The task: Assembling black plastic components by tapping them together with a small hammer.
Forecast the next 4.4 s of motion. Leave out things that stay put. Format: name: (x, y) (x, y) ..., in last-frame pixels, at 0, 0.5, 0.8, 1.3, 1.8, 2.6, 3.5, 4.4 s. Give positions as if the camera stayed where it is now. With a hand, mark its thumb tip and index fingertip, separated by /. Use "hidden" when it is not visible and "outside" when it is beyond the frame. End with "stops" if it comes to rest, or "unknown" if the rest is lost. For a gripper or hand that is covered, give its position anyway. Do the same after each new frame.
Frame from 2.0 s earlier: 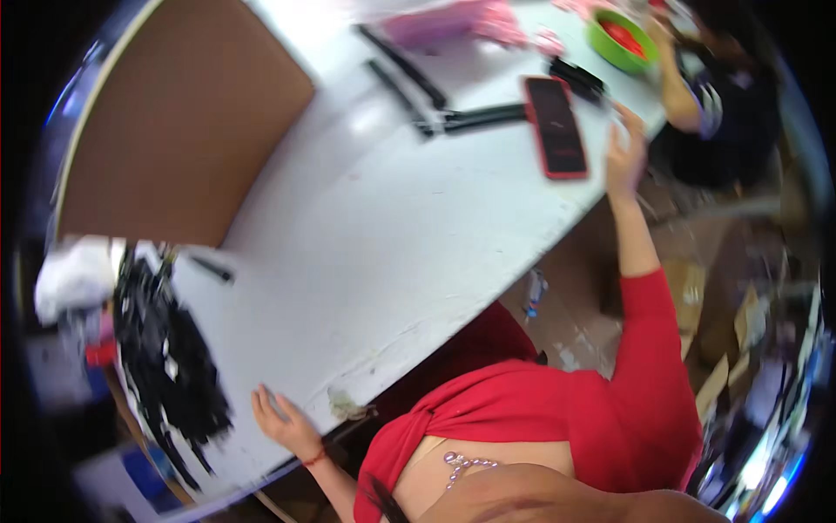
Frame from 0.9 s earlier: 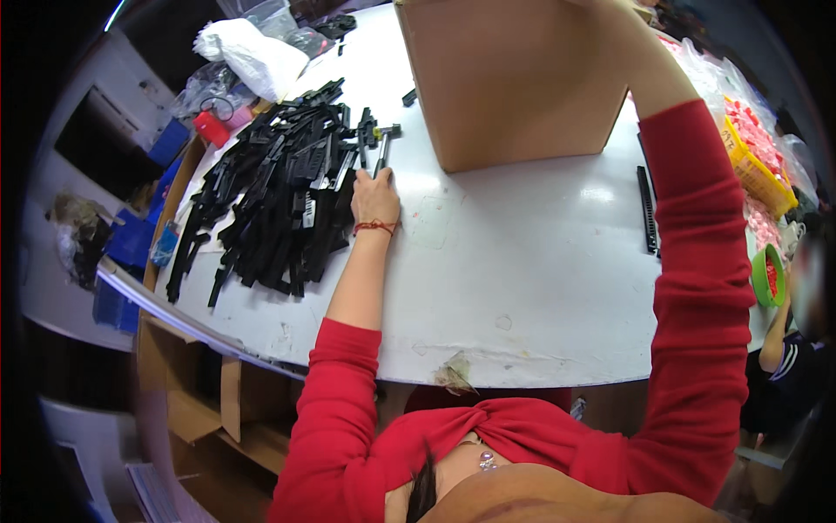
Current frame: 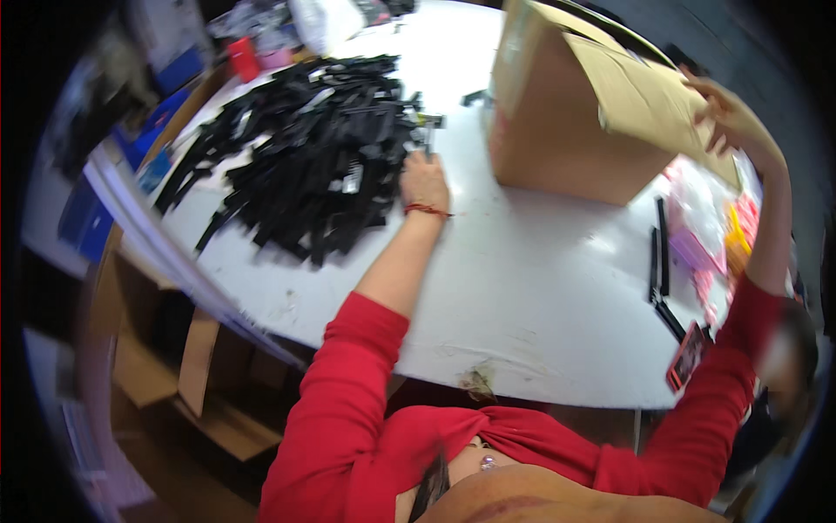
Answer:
brown cardboard box: (594, 111) (563, 121) (593, 116) (655, 160) (654, 225) (609, 194) (607, 116) (604, 171)
small yellow-tipped hammer: (427, 146) (431, 154) (437, 155) (453, 157) stops
bunch of long black plastic strips: hidden hidden hidden (690, 133) (681, 250) (609, 244) (601, 157) (591, 211)
left hand: (432, 170)/(434, 159) (441, 173)/(437, 169) (440, 127)/(443, 119) (693, 135)/(711, 70) (688, 266)/(720, 232) (598, 254)/(635, 248) (593, 159)/(621, 149) (509, 227)/(527, 187)
right hand: (704, 109)/(695, 77) (476, 128)/(441, 18) (648, 126)/(658, 109) (665, 195)/(686, 179) (645, 284)/(652, 276) (571, 281)/(575, 270) (567, 210)/(570, 189) (587, 251)/(594, 225)

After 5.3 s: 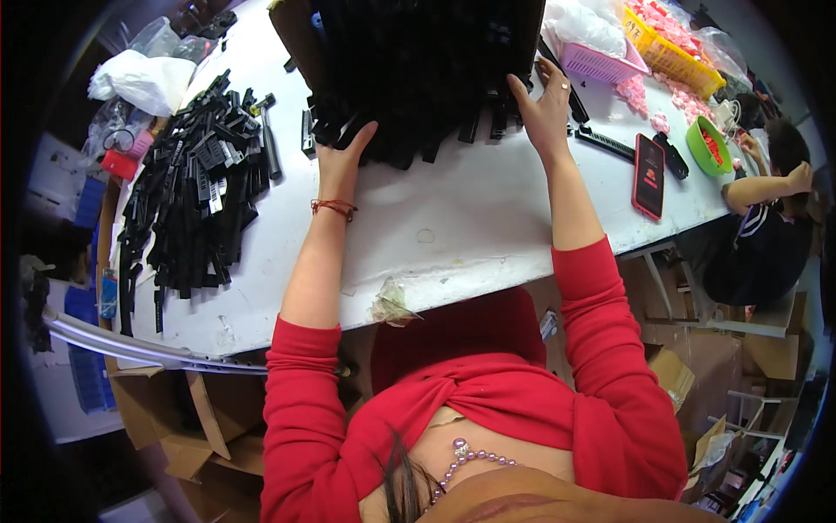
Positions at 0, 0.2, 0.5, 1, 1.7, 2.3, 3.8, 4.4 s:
brown cardboard box: (411, 46) (411, 46) (403, 51) (399, 63) (393, 3) (390, 33) stops
bunch of long black plastic strips: (418, 98) (418, 96) (415, 97) (407, 92) (393, 46) (394, 53) stops
left hand: (372, 126)/(346, 117) (354, 125)/(312, 115) (340, 112)/(306, 109) (337, 88)/(313, 91) (339, 61)/(320, 68) (378, 166)/(359, 134) (376, 177)/(373, 160) (366, 184)/(364, 165)
right hand: (503, 86)/(533, 66) (499, 76)/(546, 63) (492, 58)/(524, 54) (477, 42)/(511, 40) (449, 20)/(483, 17) (476, 138)/(470, 121) (478, 134)/(485, 127) (482, 133)/(482, 127)

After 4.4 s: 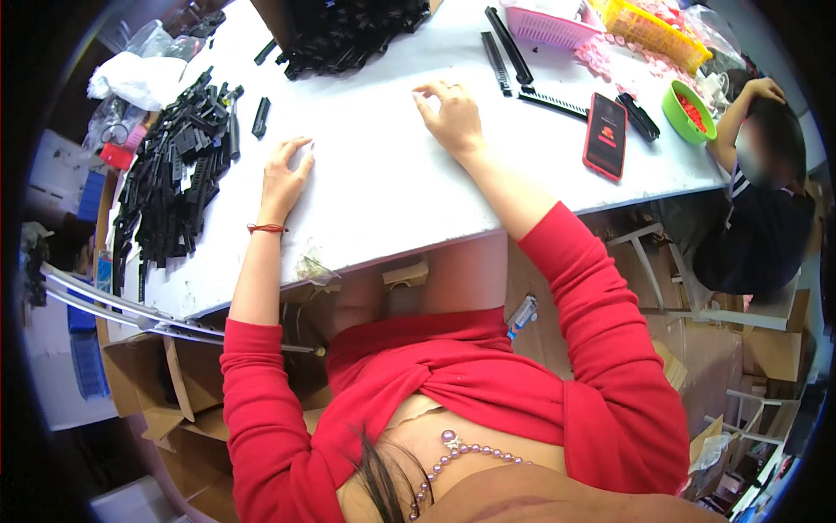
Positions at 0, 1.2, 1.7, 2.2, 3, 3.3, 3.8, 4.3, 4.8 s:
long black slotted plastic strip: (496, 63) (496, 63) (472, 58) (335, 145) (373, 143) (373, 153) (371, 150) (366, 152) (361, 151)
short black slotted plastic piece: (260, 116) (260, 116) (260, 116) (260, 116) (260, 116) (260, 116) (279, 137) (301, 168) (296, 174)
left hand: (310, 157)/(308, 140) (316, 154)/(319, 139) (314, 157)/(317, 143) (298, 149)/(309, 133) (322, 174)/(325, 158) (285, 129)/(284, 121) (277, 147)/(271, 142) (305, 178)/(304, 166) (301, 184)/(302, 173)
right hand: (415, 100)/(416, 95) (530, 43)/(539, 44) (473, 64)/(491, 60) (378, 143)/(371, 132) (342, 175)/(329, 149) (359, 164)/(343, 152) (358, 166)/(348, 155) (360, 166)/(354, 156) (360, 166)/(359, 156)

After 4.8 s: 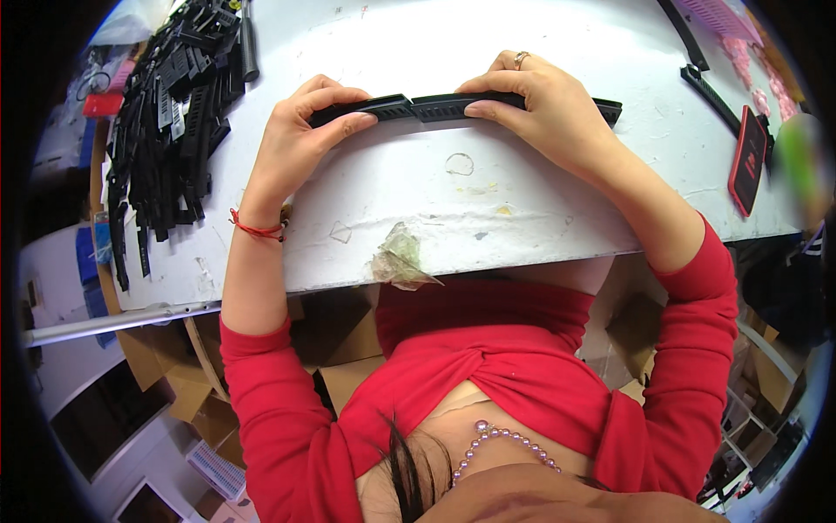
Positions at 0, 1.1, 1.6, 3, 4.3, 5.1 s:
small yellow-tipped hammer: (247, 33) (247, 33) (247, 33) (245, 47) (311, 183) (258, 150)
long black slotted plastic strip: (516, 106) (517, 108) (510, 106) (534, 117) (521, 121) (553, 126)
short black slotted plastic piece: (363, 110) (370, 113) (370, 114) (388, 117) (382, 127) (404, 119)
left hand: (368, 122)/(368, 103) (377, 125)/(380, 99) (376, 125)/(380, 100) (231, 120)/(226, 80) (289, 262)/(268, 209) (271, 203)/(248, 175)
right hand: (475, 109)/(469, 91) (476, 113)/(471, 95) (473, 108)/(469, 93) (428, 126)/(439, 108) (431, 131)/(438, 104) (559, 128)/(557, 105)

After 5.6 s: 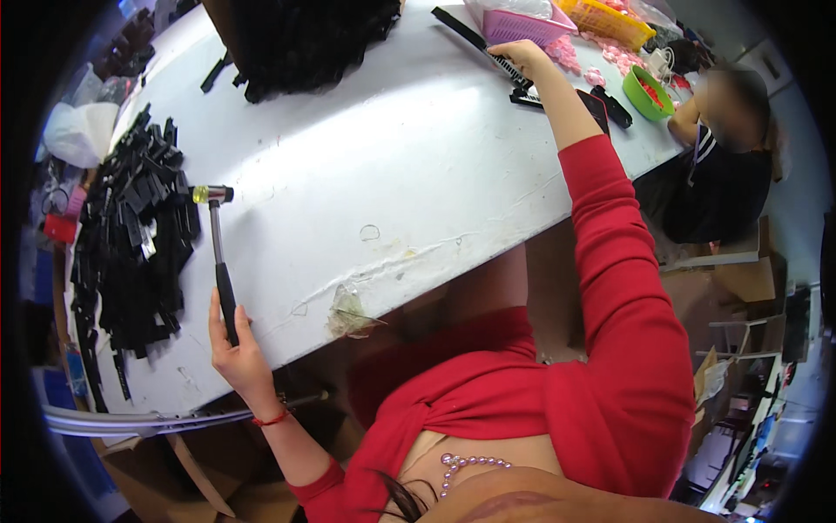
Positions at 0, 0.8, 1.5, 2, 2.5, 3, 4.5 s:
long black slotted plastic strip: hidden hidden hidden hidden hidden (339, 93) (355, 167)
left hand: (238, 310)/(215, 289) (244, 312)/(221, 291) (246, 312)/(225, 293) (242, 306)/(217, 286) (245, 304)/(224, 285) (243, 305)/(222, 286) (197, 212)/(181, 216)
right hand: (483, 49)/(488, 56) (398, 47)/(403, 29) (300, 80)/(296, 52) (322, 88)/(315, 65) (327, 75)/(326, 45) (360, 99)/(340, 63) (374, 178)/(351, 151)

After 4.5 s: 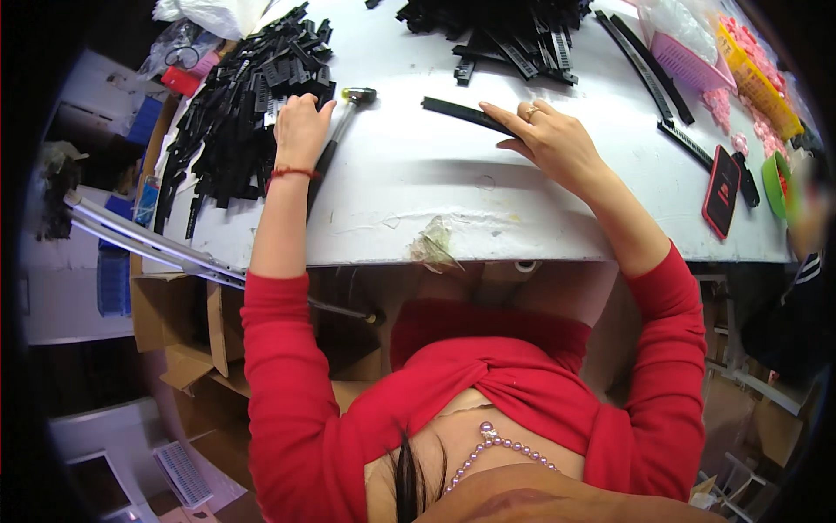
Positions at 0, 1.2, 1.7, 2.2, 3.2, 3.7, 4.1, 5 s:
small yellow-tipped hammer: (332, 144) (332, 144) (332, 144) (332, 144) (324, 149) (327, 206) (327, 204) (331, 155)
long black slotted plastic strip: (494, 122) (488, 166) (495, 172) (498, 172) (489, 176) (491, 176) (491, 178) (656, 58)
short black slotted plastic piece: hidden (381, 183) (383, 178) (389, 180) (391, 181) (394, 174) (392, 174) (627, 23)
left hand: (329, 105)/(311, 104) (390, 190)/(382, 168) (380, 187)/(383, 170) (384, 185)/(391, 170) (324, 167)/(303, 162) (315, 238)/(317, 197) (320, 242)/(320, 201) (326, 192)/(328, 160)
right hand: (508, 139)/(496, 106) (467, 174)/(466, 159) (473, 180)/(469, 164) (468, 178)/(469, 165) (418, 184)/(423, 166) (418, 178)/(424, 162) (419, 179)/(425, 163) (662, 76)/(664, 68)

